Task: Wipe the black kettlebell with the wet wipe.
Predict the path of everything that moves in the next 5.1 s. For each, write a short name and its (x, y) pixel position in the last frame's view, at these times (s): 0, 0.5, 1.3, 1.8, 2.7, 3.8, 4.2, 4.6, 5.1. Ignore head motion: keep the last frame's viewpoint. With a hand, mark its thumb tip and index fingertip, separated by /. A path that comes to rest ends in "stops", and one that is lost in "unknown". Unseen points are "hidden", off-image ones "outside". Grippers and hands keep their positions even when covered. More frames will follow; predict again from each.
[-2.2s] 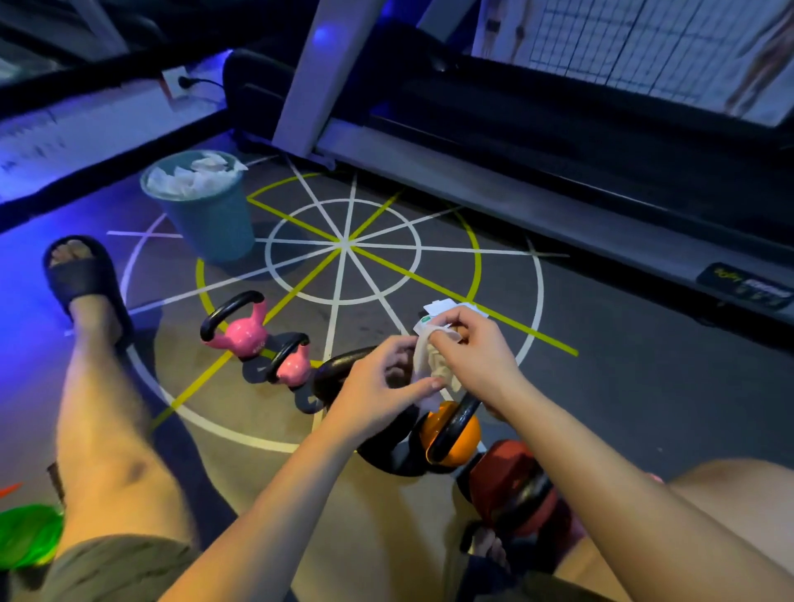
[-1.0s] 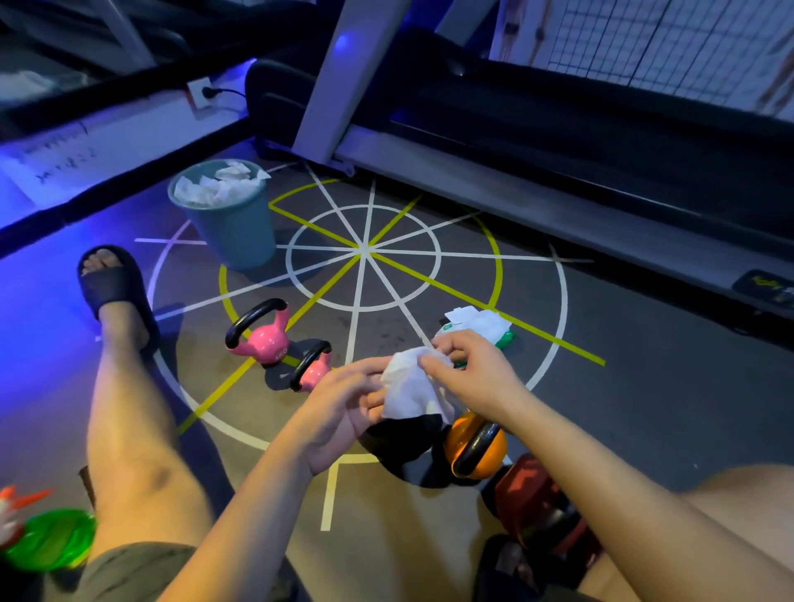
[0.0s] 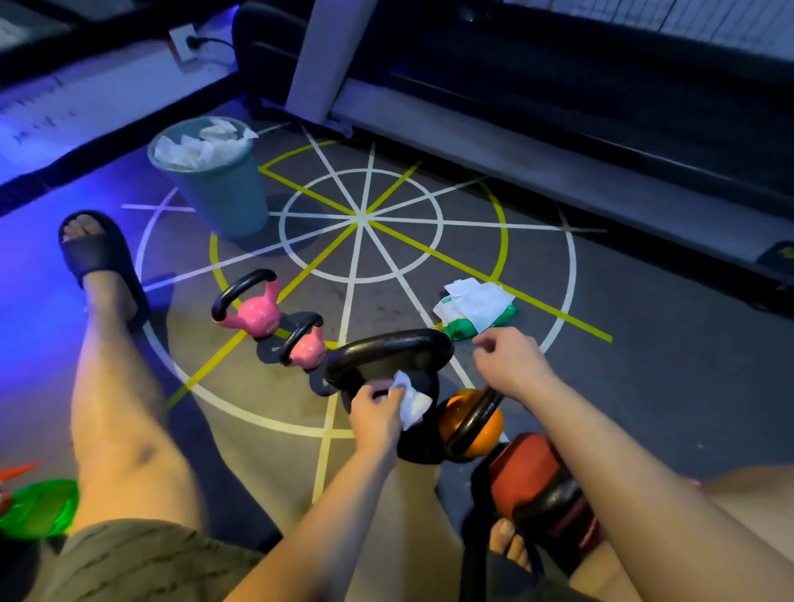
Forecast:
white wet wipe: (411, 400) (406, 365) (404, 365) (406, 367) (426, 363) (430, 366) (433, 365) (423, 366) (422, 365)
left hand: (403, 387)/(398, 390) (423, 386)/(425, 373) (420, 379)/(423, 374) (422, 385)/(429, 372) (424, 366)/(423, 358) (426, 364)/(424, 354) (437, 364)/(434, 355) (419, 365)/(417, 355) (425, 370)/(427, 358)
right hand: (481, 350)/(473, 339) (447, 346)/(445, 325) (449, 347)/(437, 322) (448, 348)/(439, 321) (455, 346)/(435, 323) (450, 346)/(436, 325) (454, 348)/(435, 326) (462, 352)/(460, 346) (433, 371)/(430, 379)

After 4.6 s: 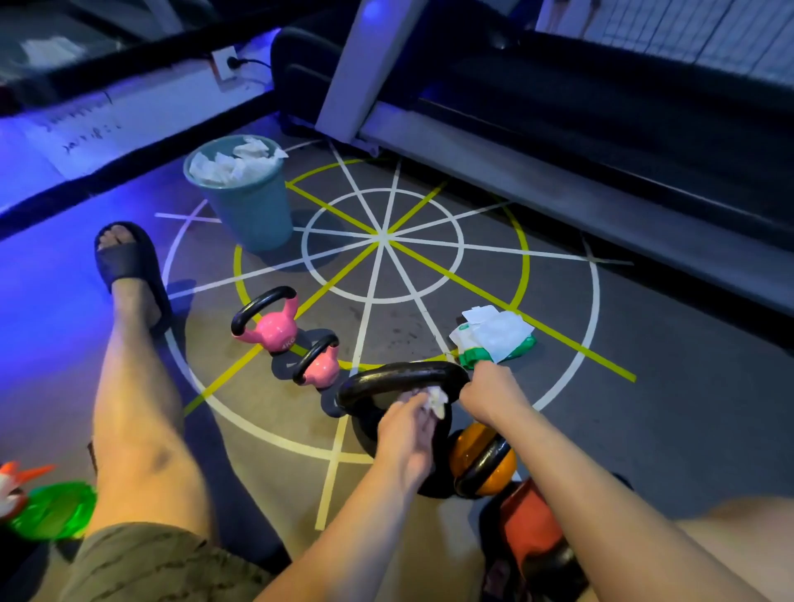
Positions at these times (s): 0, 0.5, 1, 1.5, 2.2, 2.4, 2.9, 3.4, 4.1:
white wet wipe: (435, 400) (435, 398) (408, 403) (445, 394) (412, 390) (441, 395) (439, 395) (383, 400) (388, 396)
left hand: (431, 398)/(431, 387) (437, 404)/(440, 392) (410, 404)/(411, 396) (331, 394)/(337, 375) (363, 393)/(348, 366) (363, 396)/(340, 369) (365, 392)/(371, 360) (364, 391)/(374, 372) (368, 390)/(372, 371)
right hand: (477, 388)/(475, 381) (446, 406)/(443, 414) (413, 413)/(397, 411) (442, 392)/(429, 385) (416, 399)/(417, 388) (455, 397)/(435, 395) (454, 387)/(443, 386) (378, 405)/(374, 400) (367, 416)/(370, 405)

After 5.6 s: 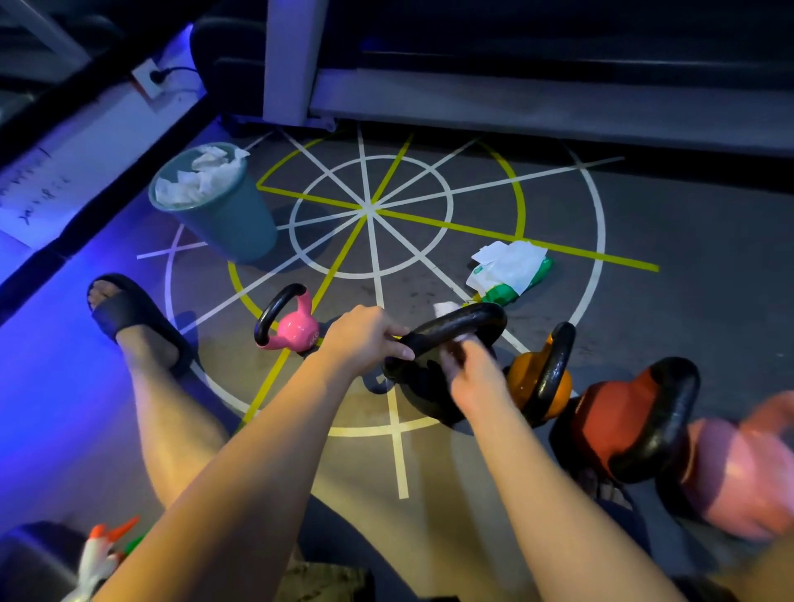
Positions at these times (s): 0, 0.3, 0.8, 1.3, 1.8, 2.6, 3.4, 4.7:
white wet wipe: (454, 329) (486, 332) (482, 356) (531, 327) (492, 310) (494, 298) (488, 330) (527, 318)
black kettlebell: (440, 366) (442, 365) (445, 371) (448, 378) (460, 380) (460, 380) (460, 380) (458, 364)
left hand: (412, 352)/(412, 331) (411, 352)/(411, 330) (410, 350)/(410, 329) (443, 323)/(438, 309) (491, 307)/(482, 304) (492, 285)/(475, 293) (475, 326)/(482, 303) (475, 288)/(445, 326)
right hand: (454, 347)/(454, 336) (472, 340)/(472, 335) (487, 359)/(486, 354) (524, 297)/(552, 319) (506, 289)/(494, 303) (495, 263)/(496, 276) (489, 245)/(481, 267) (538, 306)/(525, 303)

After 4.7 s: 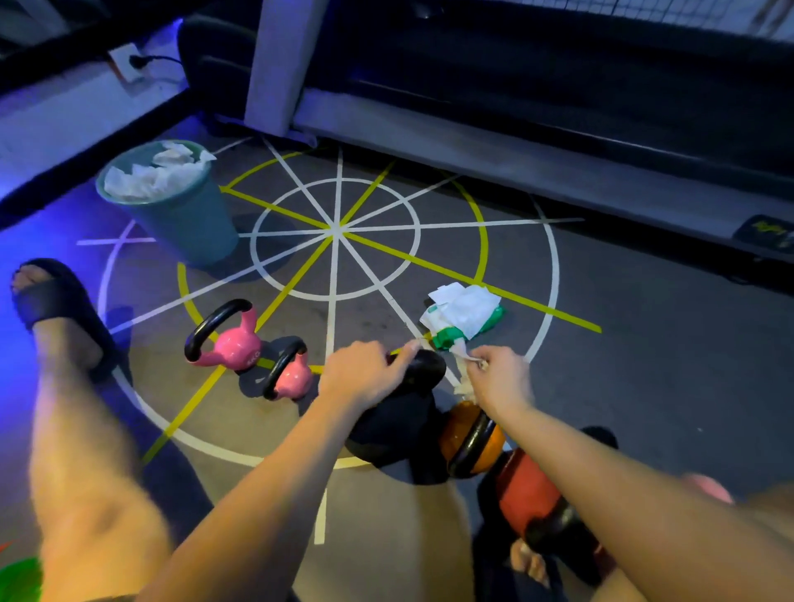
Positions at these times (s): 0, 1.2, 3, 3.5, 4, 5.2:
white wet wipe: (464, 371) (408, 350) (429, 404) (435, 397) hidden (434, 397)
black kettlebell: (388, 411) (357, 389) (376, 427) (375, 422) stops
left hand: (413, 336)/(381, 370) (339, 321)/(332, 347) (384, 349)/(372, 368) (385, 349)/(371, 368) (385, 347)/(369, 369) (386, 349)/(359, 372)
right hand: (475, 361)/(465, 355) (378, 374)/(402, 364) (377, 428)/(401, 408) (403, 396)/(431, 380) (414, 389)/(413, 376) (452, 390)/(426, 363)

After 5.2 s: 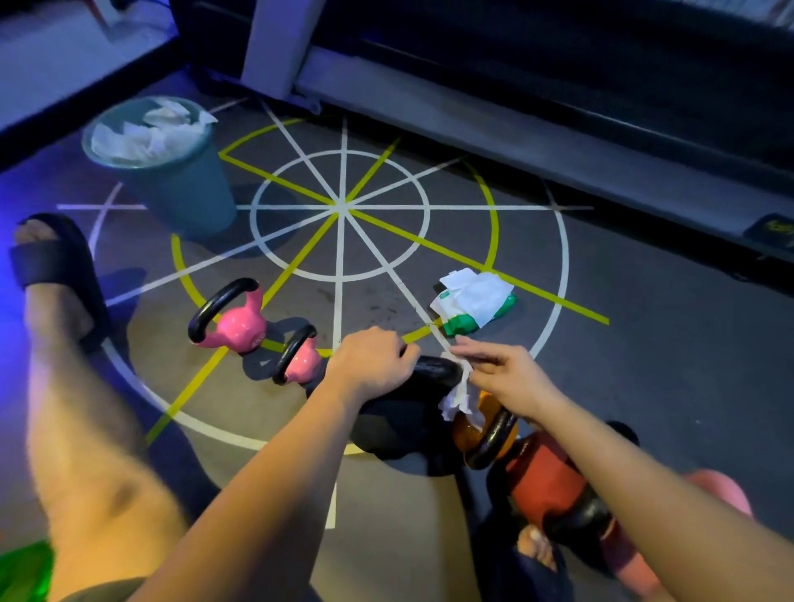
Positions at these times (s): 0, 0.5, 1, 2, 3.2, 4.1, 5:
white wet wipe: (459, 390) (450, 390) (450, 384) hidden (430, 388) hidden (408, 409)
left hand: (412, 340)/(384, 363) (412, 342)/(384, 364) (412, 341)/(383, 364) (393, 328)/(392, 351) (368, 398)/(363, 349) (345, 393)/(343, 365) (355, 395)/(343, 363)
right hand: (477, 382)/(453, 355) (456, 400)/(435, 361) (435, 396)/(438, 379) (404, 383)/(409, 340) (432, 396)/(421, 354) (394, 384)/(392, 349) (356, 412)/(352, 318)

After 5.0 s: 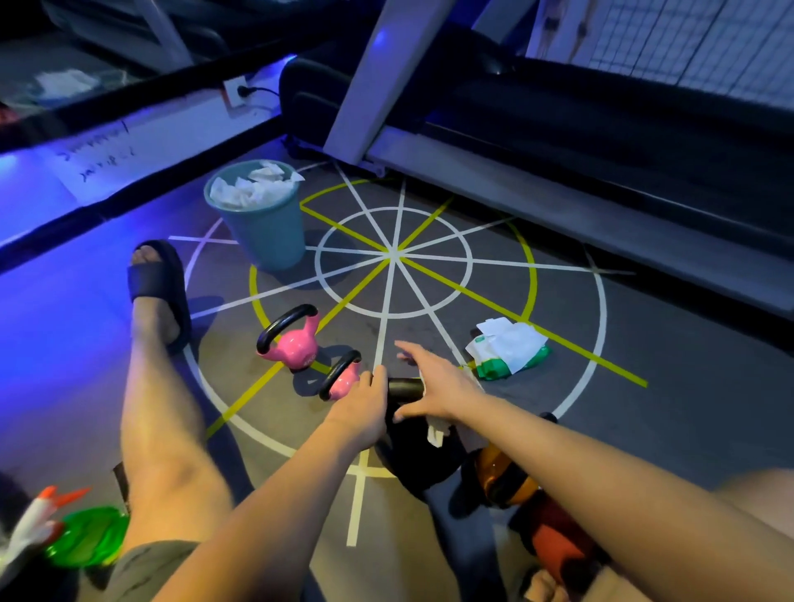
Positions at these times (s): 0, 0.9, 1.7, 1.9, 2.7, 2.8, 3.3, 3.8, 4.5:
white wet wipe: (437, 429) (403, 391) (406, 391) (416, 391) (395, 390) (398, 390) (442, 414) (410, 414) (406, 393)
left hand: (390, 412)/(384, 382) (379, 410)/(385, 385) (376, 403)/(382, 383) (376, 405)/(382, 385) (380, 409)/(385, 374) (382, 416)/(382, 364) (476, 381)/(451, 340) (407, 361)/(408, 379) (432, 401)/(408, 383)
right hand: (391, 422)/(396, 342) (403, 400)/(407, 380) (405, 399)/(410, 379) (417, 404)/(421, 384) (399, 402)/(399, 375) (390, 426)/(393, 365) (477, 438)/(475, 403) (437, 416)/(448, 366) (443, 414)/(448, 358)

